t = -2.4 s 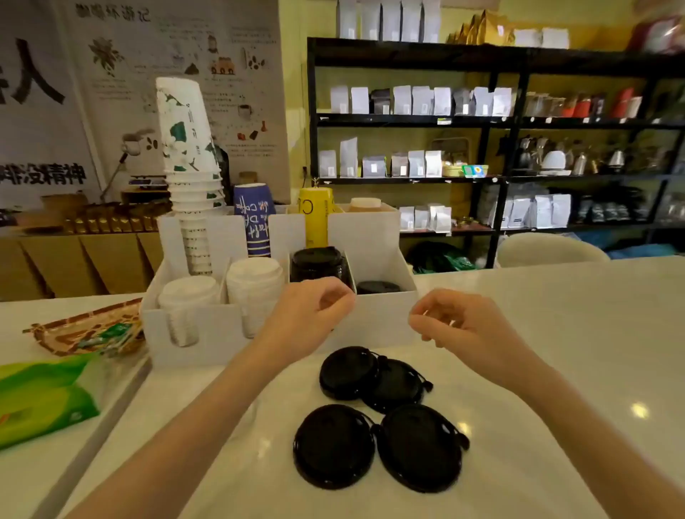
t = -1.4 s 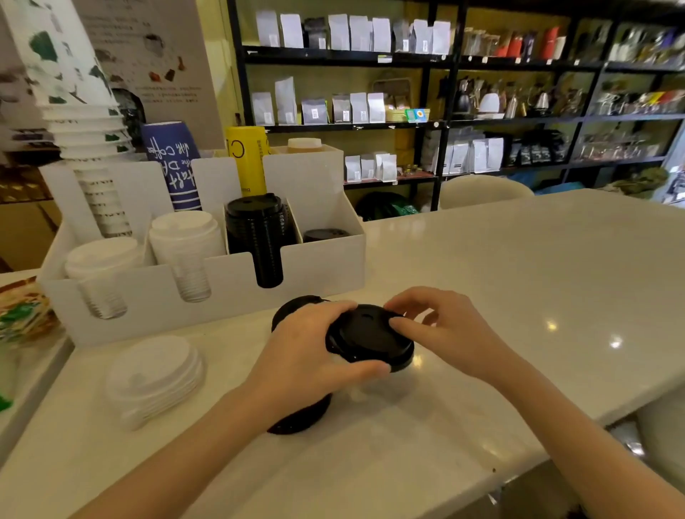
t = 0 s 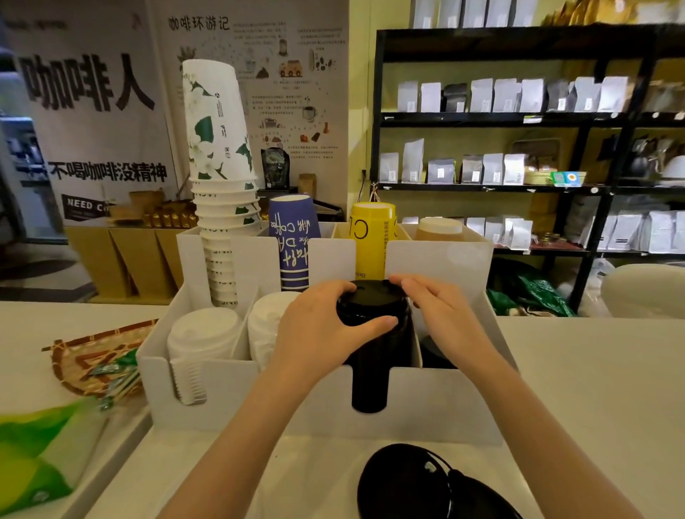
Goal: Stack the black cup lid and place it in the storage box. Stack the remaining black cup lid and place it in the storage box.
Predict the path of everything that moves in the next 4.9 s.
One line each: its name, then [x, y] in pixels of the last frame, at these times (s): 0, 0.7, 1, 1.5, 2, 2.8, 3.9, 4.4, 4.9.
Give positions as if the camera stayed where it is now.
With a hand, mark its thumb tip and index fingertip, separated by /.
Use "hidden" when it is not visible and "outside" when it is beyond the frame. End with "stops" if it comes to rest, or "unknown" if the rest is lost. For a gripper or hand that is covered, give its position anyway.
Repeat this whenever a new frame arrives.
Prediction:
black cup lid: [404, 485] [404, 485] [404, 485] [404, 485] [405, 494] [387, 315] [375, 295] [376, 295] [367, 299]
left hand: [395, 315]/[364, 277] [389, 323]/[363, 282] [375, 295]/[365, 272] [385, 421]/[380, 398] outside/[410, 474] [419, 341]/[385, 279] [402, 305]/[364, 277] [401, 309]/[366, 281] [429, 329]/[424, 315]
right hand: [407, 276]/[384, 270] [408, 284]/[391, 271] [435, 320]/[422, 293] [455, 456]/[446, 419] [438, 481]/[425, 457] [442, 300]/[419, 307] [400, 283]/[388, 267] [400, 291]/[395, 271] [476, 395]/[466, 356]

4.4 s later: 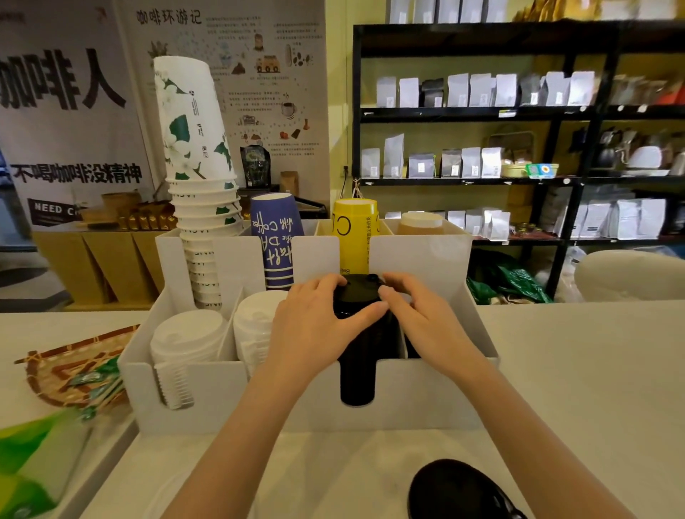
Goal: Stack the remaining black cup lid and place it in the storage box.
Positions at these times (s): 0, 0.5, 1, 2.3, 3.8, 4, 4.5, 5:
black cup lid: [458, 497] [458, 497] [454, 496] [392, 306] [351, 289] stops
left hand: [384, 302]/[349, 276] [412, 320]/[407, 307] outside/[447, 436] [422, 350]/[379, 264] [372, 301]/[343, 268] [371, 307]/[342, 268] [366, 321]/[329, 265] [356, 440]/[353, 385]
right hand: [383, 285]/[378, 265] [458, 381]/[447, 344] [498, 511]/[488, 453] [441, 302]/[428, 279] [380, 275]/[364, 258] [382, 277]/[368, 260] [386, 289]/[382, 269] [396, 436]/[396, 375]

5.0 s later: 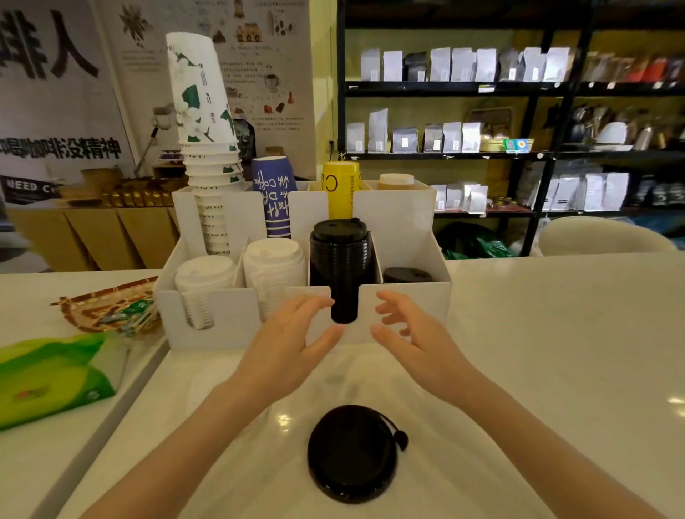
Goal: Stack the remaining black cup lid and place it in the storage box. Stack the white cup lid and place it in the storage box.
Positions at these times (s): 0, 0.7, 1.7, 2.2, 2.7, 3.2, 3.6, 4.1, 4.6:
black cup lid: [352, 453] [356, 437] [348, 280] [338, 219] [339, 228] stops
small stack of white cup lids: [214, 393] [214, 393] [214, 393] [214, 393] [214, 393] [214, 393] [214, 393] [214, 393] [232, 389]
left hand: [344, 322]/[341, 292] [366, 512]/[356, 406] [362, 303]/[343, 245] [350, 223]/[326, 192] [354, 229]/[331, 209] [353, 235]/[332, 211] [357, 242]/[333, 204] [254, 340]/[218, 287] [254, 417]/[215, 347]
right hand: [371, 321]/[373, 286] [379, 441]/[368, 412] [377, 256]/[366, 246] [374, 196]/[354, 193] [372, 204]/[352, 210] [372, 209]/[356, 220] [365, 209]/[363, 192] [260, 310]/[257, 285] [236, 358]/[230, 365]

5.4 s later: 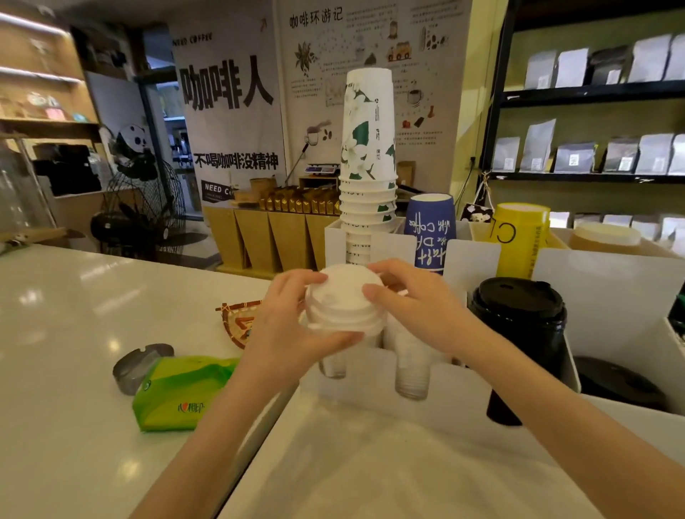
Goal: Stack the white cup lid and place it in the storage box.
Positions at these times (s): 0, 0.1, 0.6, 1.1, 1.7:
small stack of white cup lids: [345, 300] [344, 284] [346, 300] [343, 305] [346, 306]
left hand: [363, 340]/[334, 277] [361, 318]/[333, 262] [358, 321]/[338, 283] [355, 331]/[340, 286] [352, 334]/[337, 288]
right hand: [363, 281]/[359, 261] [361, 267]/[358, 248] [358, 285]/[353, 273] [355, 294]/[357, 290] [361, 300]/[359, 287]

